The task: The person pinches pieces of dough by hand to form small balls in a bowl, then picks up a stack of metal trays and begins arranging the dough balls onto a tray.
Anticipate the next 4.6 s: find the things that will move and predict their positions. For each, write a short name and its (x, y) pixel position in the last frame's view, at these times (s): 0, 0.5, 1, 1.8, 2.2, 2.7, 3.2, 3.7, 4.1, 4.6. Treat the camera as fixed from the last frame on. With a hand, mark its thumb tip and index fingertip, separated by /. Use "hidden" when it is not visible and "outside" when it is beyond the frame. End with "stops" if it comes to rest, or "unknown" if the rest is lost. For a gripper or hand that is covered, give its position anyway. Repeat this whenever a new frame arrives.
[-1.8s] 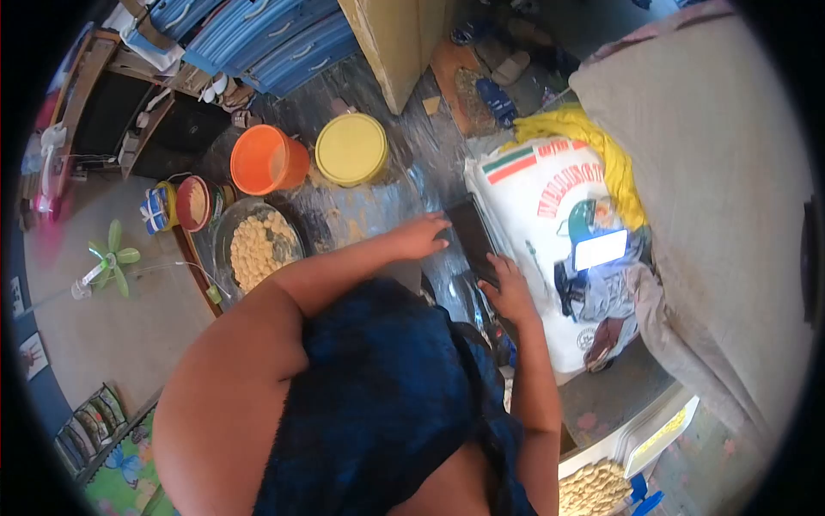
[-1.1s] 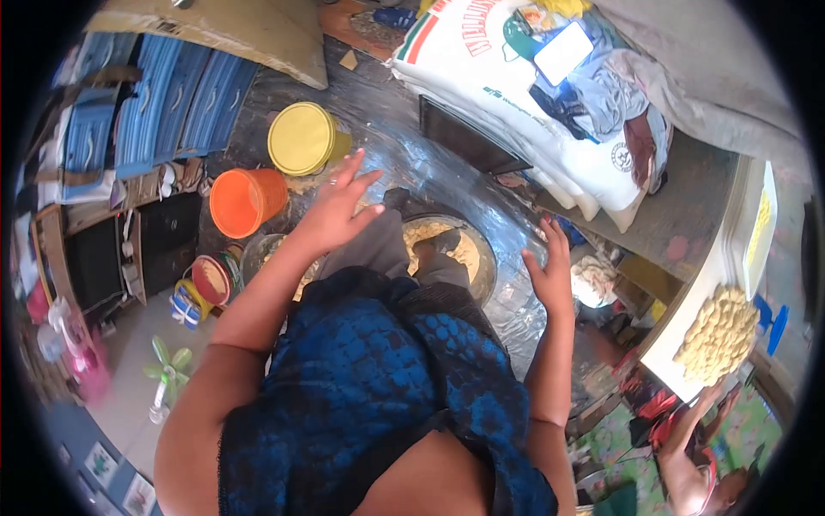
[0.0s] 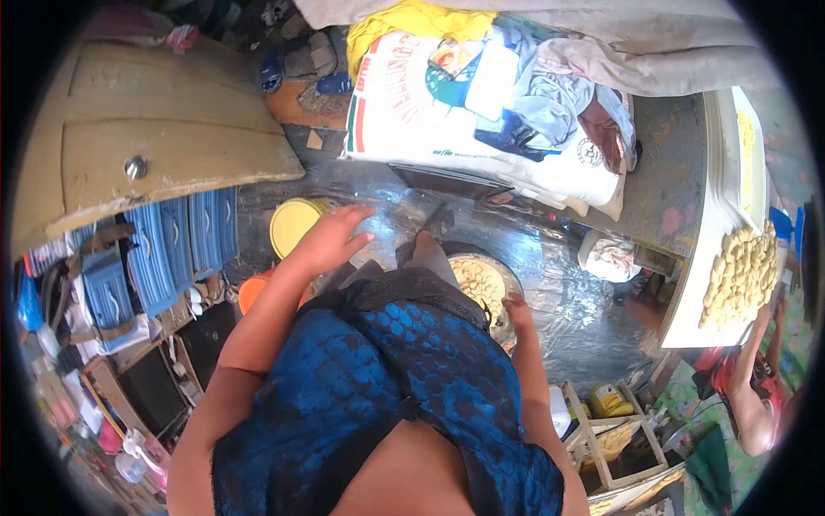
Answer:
left hand: (371, 238)/(370, 212) (380, 208)/(387, 186) (341, 180)/(352, 162) (307, 182)/(316, 161) (297, 166)/(299, 157) (271, 112)/(271, 116) (287, 34)/(284, 39) (313, 84)/(312, 83) (384, 254)/(387, 247) (440, 295)/(444, 290)
right hand: (503, 298)/(511, 291) (507, 261)/(515, 254) (446, 213)/(460, 198) (418, 209)/(430, 185) (415, 187)/(426, 160) (384, 125)/(394, 108) (320, 73)/(336, 63) (331, 127)/(349, 120) (392, 261)/(404, 248) (444, 301)/(443, 301)

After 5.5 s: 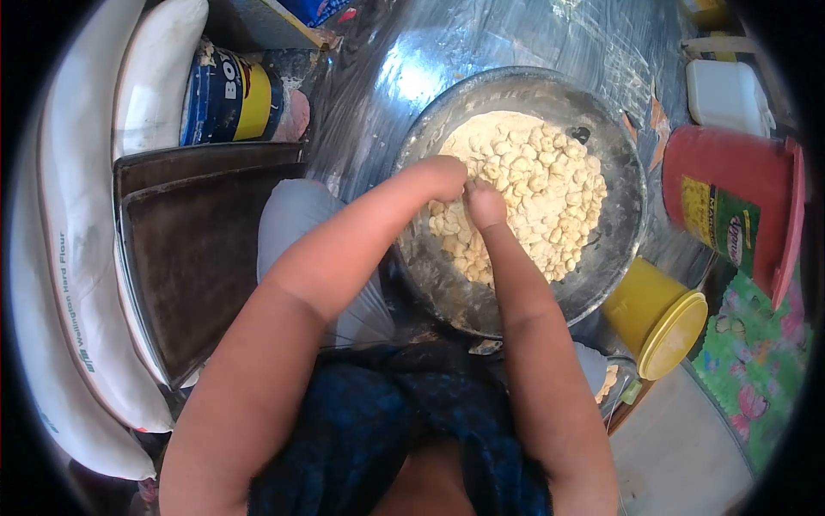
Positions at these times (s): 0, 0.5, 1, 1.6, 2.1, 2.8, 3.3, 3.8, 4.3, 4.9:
left hand: (448, 191)/(449, 188) (436, 170)/(442, 168) (440, 173)/(443, 170) (437, 186)/(445, 182) (427, 189)/(437, 185) (434, 201)/(434, 197) (461, 211)/(459, 207) (435, 207)/(450, 197) (437, 206)/(451, 199) (439, 206)/(443, 203)
right hand: (468, 193)/(469, 191) (436, 207)/(437, 197) (457, 200)/(456, 195) (461, 199)/(457, 199) (375, 266)/(378, 260) (459, 205)/(459, 201) (480, 233)/(480, 228) (447, 236)/(452, 227) (452, 255)/(450, 250) (454, 221)/(464, 197)

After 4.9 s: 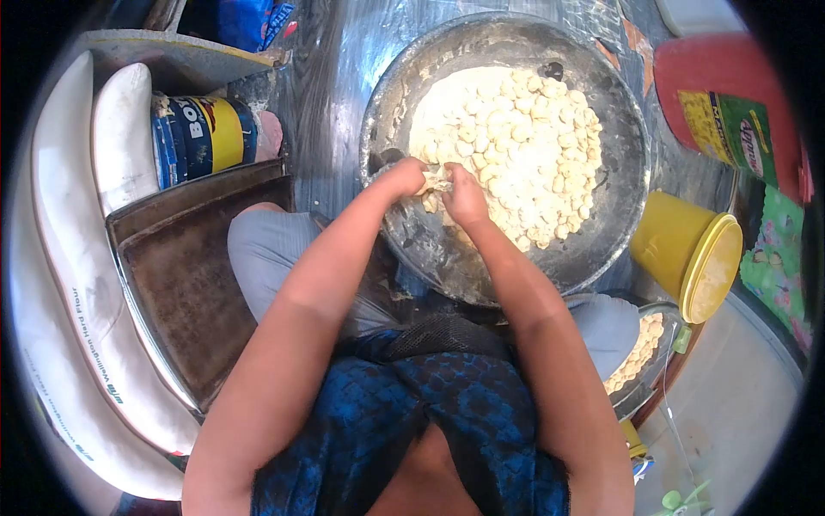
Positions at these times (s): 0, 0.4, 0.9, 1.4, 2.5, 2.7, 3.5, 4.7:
stretchy lump of pale dough: (434, 179) (410, 163) (367, 137) (380, 127) hidden hidden hidden hidden
left hand: (423, 181)/(429, 178) (323, 177)/(326, 167) (358, 143)/(366, 128) (368, 137)/(381, 115) (406, 166)/(414, 147) (399, 161)/(407, 140) stops
right hand: (444, 193)/(449, 166) (444, 200)/(443, 169) (426, 184)/(421, 179) (381, 240)/(375, 234) (450, 170)/(453, 170) (406, 229)/(410, 225) (431, 182)/(424, 174) (447, 167)/(449, 163)

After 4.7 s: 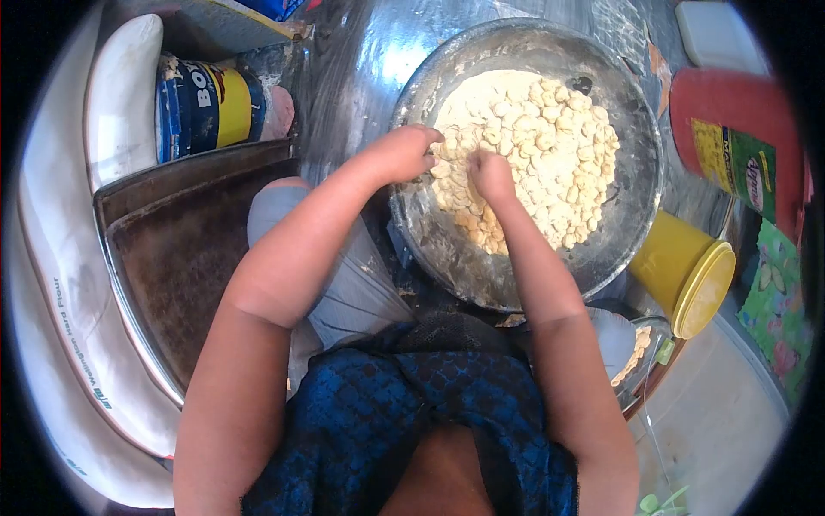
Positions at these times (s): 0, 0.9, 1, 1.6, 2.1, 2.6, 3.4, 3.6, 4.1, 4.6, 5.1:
small curved piece of dough: hidden hidden hidden (370, 125) (354, 170) hidden hidden hidden hidden hidden hidden
left hand: (432, 160)/(438, 136) (433, 165)/(442, 140) (440, 171)/(446, 139) (441, 172)/(438, 163) (376, 119)/(370, 115) (355, 156)/(352, 150) (438, 199)/(437, 170) (443, 170)/(440, 141) (443, 178)/(441, 151) (454, 178)/(451, 151) (471, 201)/(478, 167)
right hand: (469, 167)/(471, 162) (462, 177)/(458, 166) (470, 151)/(468, 140) (497, 123)/(488, 122) (503, 209)/(501, 205) (453, 267)/(448, 259) (499, 216)/(501, 217) (443, 271)/(437, 261) (480, 204)/(477, 193) (464, 200)/(469, 193) (488, 203)/(495, 196)

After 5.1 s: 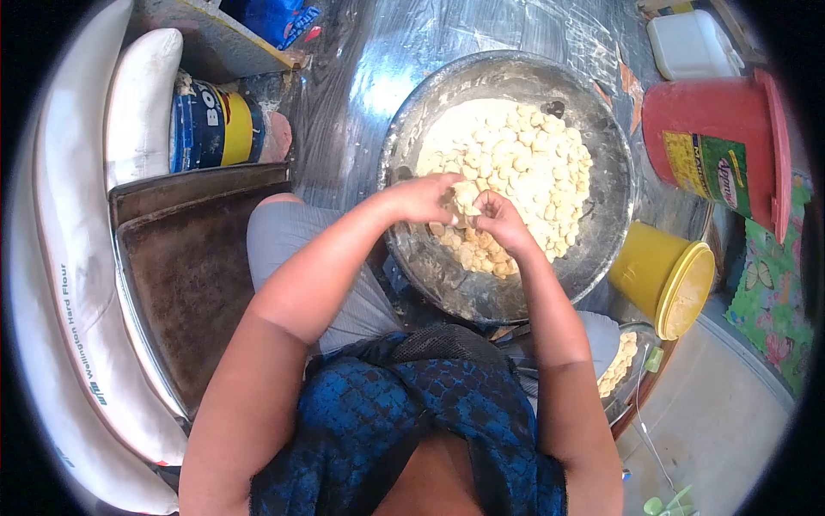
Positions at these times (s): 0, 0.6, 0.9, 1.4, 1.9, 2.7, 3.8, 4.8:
stretchy lump of pale dough: (464, 196) (476, 197) (482, 212) (459, 210) (457, 206) (457, 209) (524, 232) hidden
left hand: (454, 218)/(459, 188) (438, 188)/(445, 174) (464, 225)/(477, 205) (440, 214)/(441, 204) (443, 211)/(441, 201) (447, 206)/(452, 197) (501, 209)/(502, 212) (480, 207)/(493, 203)
right hand: (469, 220)/(476, 213) (516, 208)/(515, 198) (516, 208)/(507, 205) (494, 217)/(489, 205) (470, 204)/(466, 192) (447, 217)/(465, 208) (541, 223)/(535, 218) (484, 246)/(485, 213)

